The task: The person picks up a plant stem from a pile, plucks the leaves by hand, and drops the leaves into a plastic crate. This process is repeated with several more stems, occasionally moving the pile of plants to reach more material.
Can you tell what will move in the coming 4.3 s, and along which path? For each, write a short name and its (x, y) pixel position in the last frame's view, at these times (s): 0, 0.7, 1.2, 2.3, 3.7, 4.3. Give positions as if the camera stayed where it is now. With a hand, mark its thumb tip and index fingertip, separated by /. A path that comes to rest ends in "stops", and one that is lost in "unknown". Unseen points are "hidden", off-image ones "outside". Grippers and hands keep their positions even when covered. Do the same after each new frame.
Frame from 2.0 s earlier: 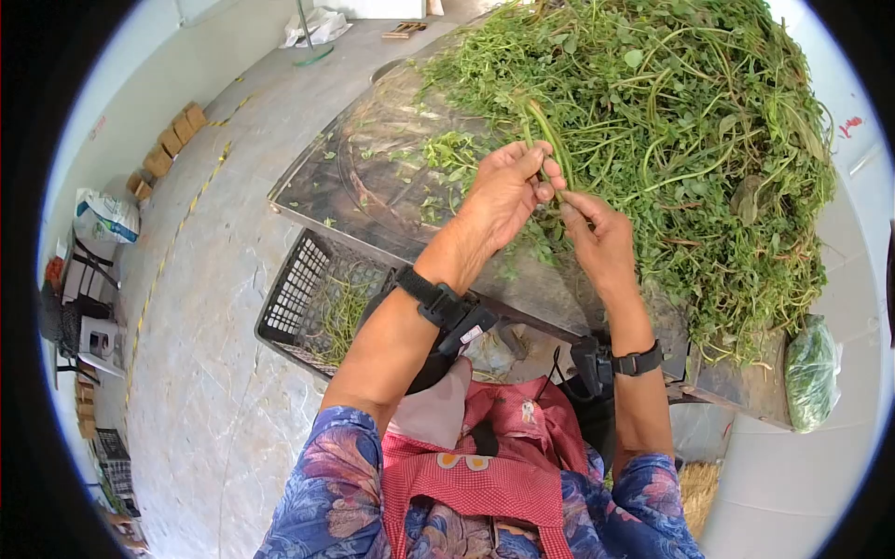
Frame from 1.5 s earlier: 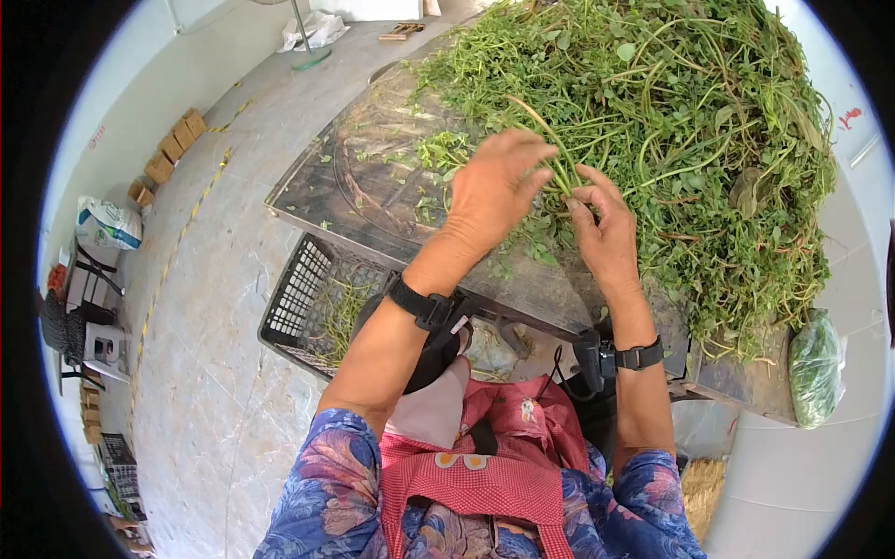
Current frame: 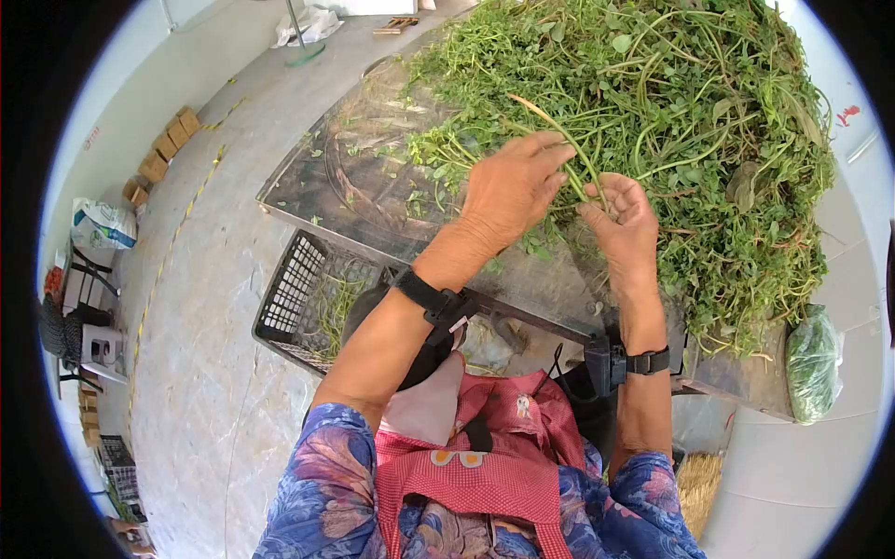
curved green stem with pale brown root end: (576, 148) (568, 151) (628, 109) hidden hidden hidden
long thick green stem with thin brown tip: hidden hidden (505, 184) (470, 183) (535, 185) (524, 170)
left hand: (566, 175)/(570, 151) (552, 192)/(563, 177) (497, 123)/(496, 121) (470, 156)/(463, 169) (531, 213)/(521, 211) (526, 174)/(532, 185)
right hand: (584, 204)/(599, 180) (596, 196)/(597, 173) (631, 191)/(641, 166) (574, 356)/(578, 341) (558, 141)/(536, 141) (533, 147)/(535, 163)

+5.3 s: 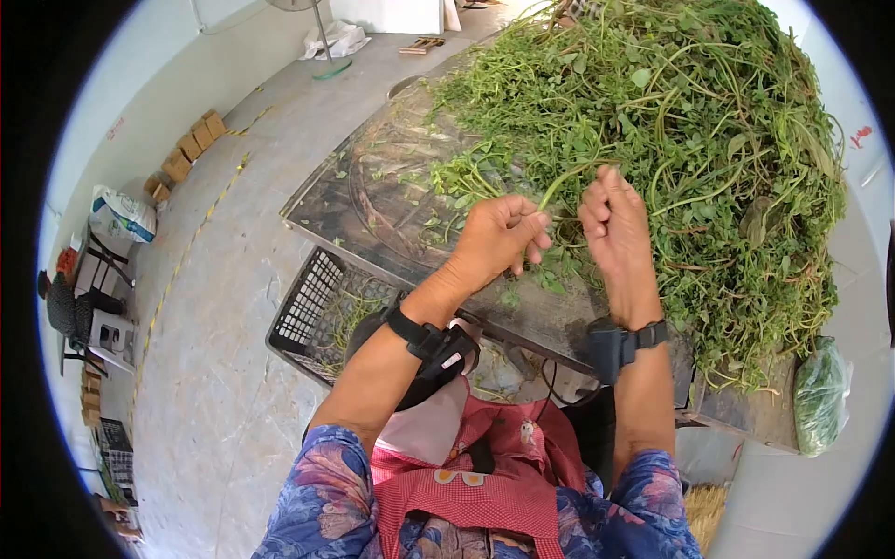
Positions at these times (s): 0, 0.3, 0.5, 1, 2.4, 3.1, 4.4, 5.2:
long thick green stem with thin brown tip: (545, 200) (543, 202) (553, 211) (540, 226) (510, 245) (514, 240) (506, 199) (505, 218)
left hand: (544, 218)/(546, 224) (541, 210)/(550, 221) (549, 221)/(561, 233) (552, 217)/(554, 230) (535, 197)/(541, 201) (539, 214)/(545, 198) (534, 186)/(532, 161) (547, 202)/(550, 187)
right hand: (614, 175)/(605, 183) (605, 172)/(578, 176) (613, 168)/(580, 165) (543, 197)/(559, 211) (614, 174)/(602, 179) (581, 176)/(556, 206) (603, 176)/(588, 169) (565, 191)/(565, 186)

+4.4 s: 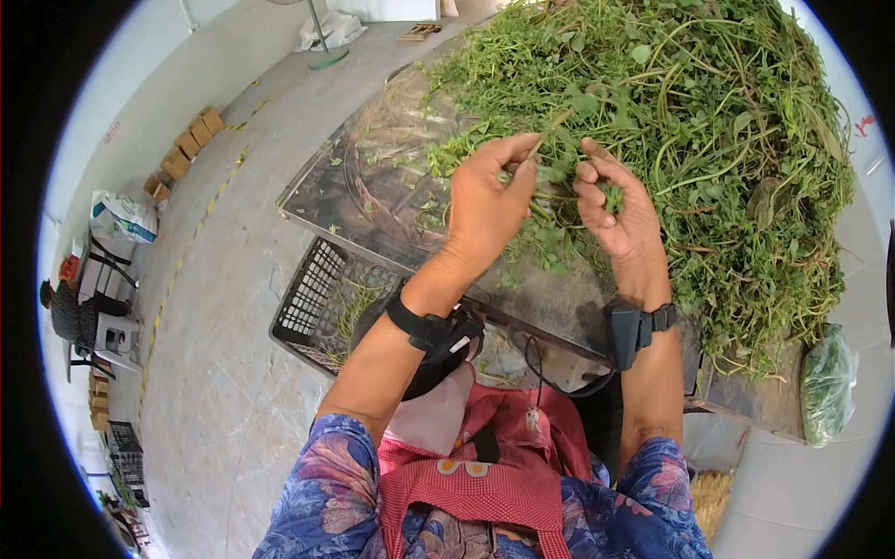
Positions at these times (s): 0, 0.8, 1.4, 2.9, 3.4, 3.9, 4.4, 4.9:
long thick green stem with thin brown tip: (503, 179) (503, 199) (484, 164) (458, 194) (506, 218) (515, 228) (517, 224) (505, 219)
left hand: (532, 164)/(529, 139) (547, 181)/(549, 166) (521, 140)/(527, 129) (469, 120)/(487, 121) (532, 166)/(541, 162) (546, 187)/(550, 184) (549, 199)/(555, 192) (545, 200)/(551, 191)
right hand: (605, 153)/(588, 147) (565, 170)/(565, 164) (611, 151)/(600, 151) (535, 200)/(529, 208) (607, 157)/(602, 173) (587, 170)/(585, 156) (652, 158)/(638, 156) (586, 208)/(581, 198)

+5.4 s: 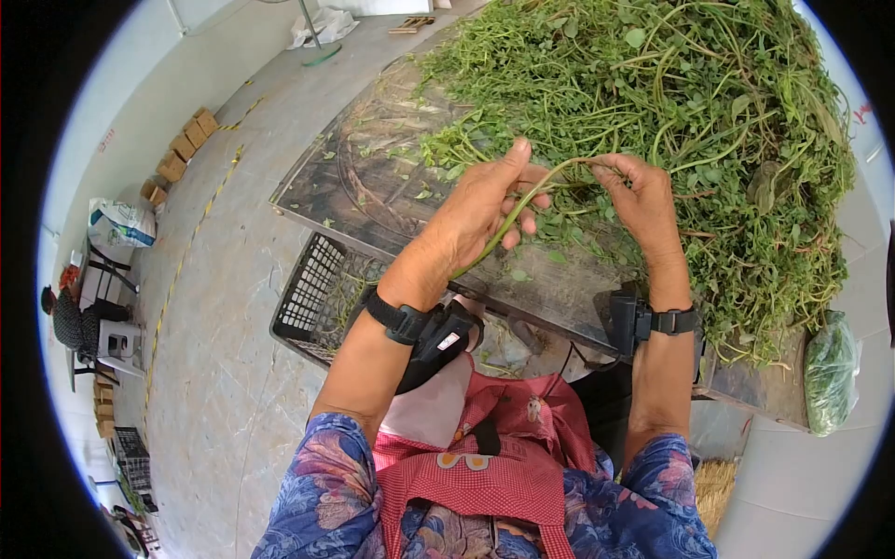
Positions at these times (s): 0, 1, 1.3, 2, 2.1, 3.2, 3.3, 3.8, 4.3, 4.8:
long thick green stem with thin brown tip: (519, 207) (468, 156) (468, 161) (495, 193) (496, 196) (466, 181) (465, 169) (496, 182) (493, 201) (485, 202)
slender leafy green stem: (522, 187) (522, 187) (522, 187) hidden hidden (498, 149) (497, 150) (531, 167) (539, 167) (534, 177)
left hand: (535, 158)/(553, 178) (497, 144)/(503, 154) (493, 144)/(493, 154) (503, 136)/(544, 152) (506, 138)/(546, 152) (473, 131)/(485, 134) (478, 128)/(490, 125) (522, 146)/(536, 146) (526, 144)/(537, 154) (525, 148)/(525, 162)
right hand: (597, 171)/(598, 162) (586, 164)/(577, 165) (590, 146)/(579, 155) (543, 164)/(525, 169) (540, 168)/(522, 175) (526, 187)/(530, 184) (521, 197)/(525, 192) (548, 160)/(539, 165) (561, 154)/(555, 164) (554, 168)/(553, 172)

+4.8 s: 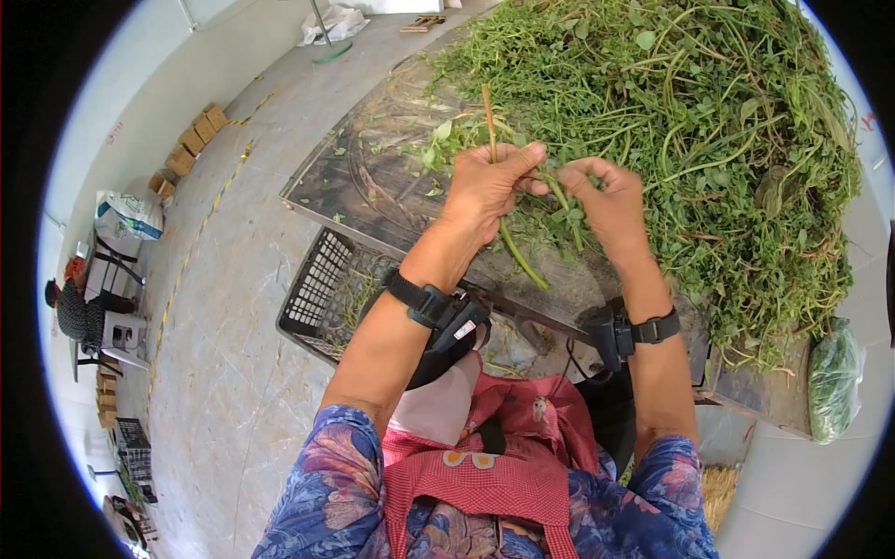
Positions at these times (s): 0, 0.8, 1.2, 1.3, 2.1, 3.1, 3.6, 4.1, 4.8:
long thick green stem with thin brown tip: (496, 200) (510, 205) (516, 208) (517, 212) (506, 210) (492, 203) (469, 193) (437, 169) (494, 207)
slender leafy green stem: (545, 176) (546, 154) (559, 153) (563, 159) (561, 167) (529, 166) (507, 141) (469, 115) (533, 167)
left hand: (537, 147)/(537, 161) (560, 167)/(562, 181) (571, 193)/(559, 193) (572, 190)/(559, 192) (562, 184)/(561, 195) (532, 168)/(540, 162) (506, 144)/(519, 145) (461, 121)/(482, 119) (535, 159)/(547, 173)
right hand: (565, 168)/(564, 172) (580, 160)/(576, 164) (566, 165)/(568, 169) (580, 157)/(580, 162) (573, 184)/(565, 183) (716, 487)/(718, 484) (778, 378)/(773, 367) (539, 175)/(536, 161) (549, 158)/(546, 165)

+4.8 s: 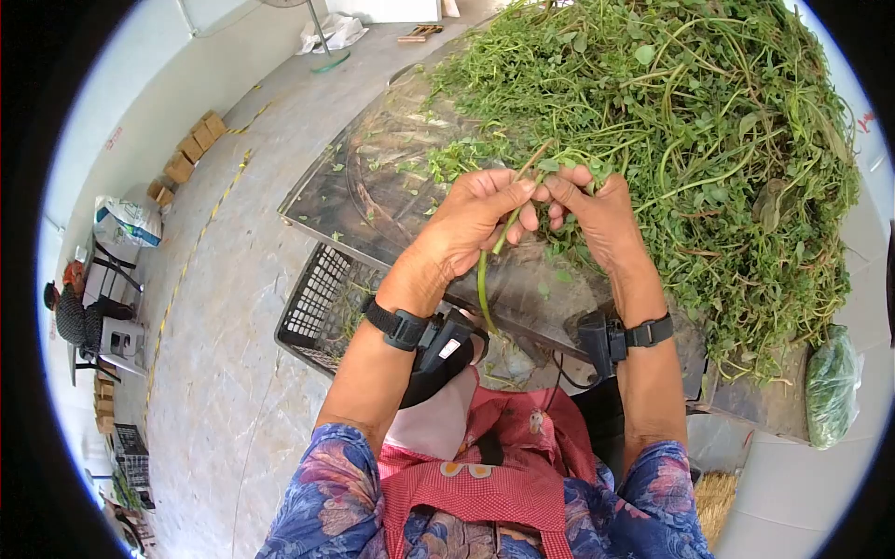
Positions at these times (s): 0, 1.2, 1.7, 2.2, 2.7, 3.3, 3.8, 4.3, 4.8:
long thick green stem with thin brown tip: (492, 231) (484, 231) (485, 232) (486, 230) (492, 238) (483, 240) (491, 251) (475, 235) (487, 242)
slender leafy green stem: (531, 189) (528, 186) (530, 186) (530, 186) (524, 200) (502, 203) (484, 205) (465, 190) (482, 192)
left hand: (533, 182)/(545, 195) (535, 190)/(536, 192) (535, 185)/(537, 187) (536, 182)/(535, 187) (535, 180)/(545, 193) (516, 166)/(520, 192) (522, 172)/(535, 185) (497, 163)/(508, 170) (518, 175)/(527, 181)
right hand: (548, 180)/(545, 187) (594, 153)/(585, 165) (554, 181)/(552, 158) (553, 180)/(556, 170) (602, 158)/(587, 158) (594, 159)/(577, 163) (546, 190)/(541, 175) (550, 189)/(546, 164) (538, 207)/(537, 196)

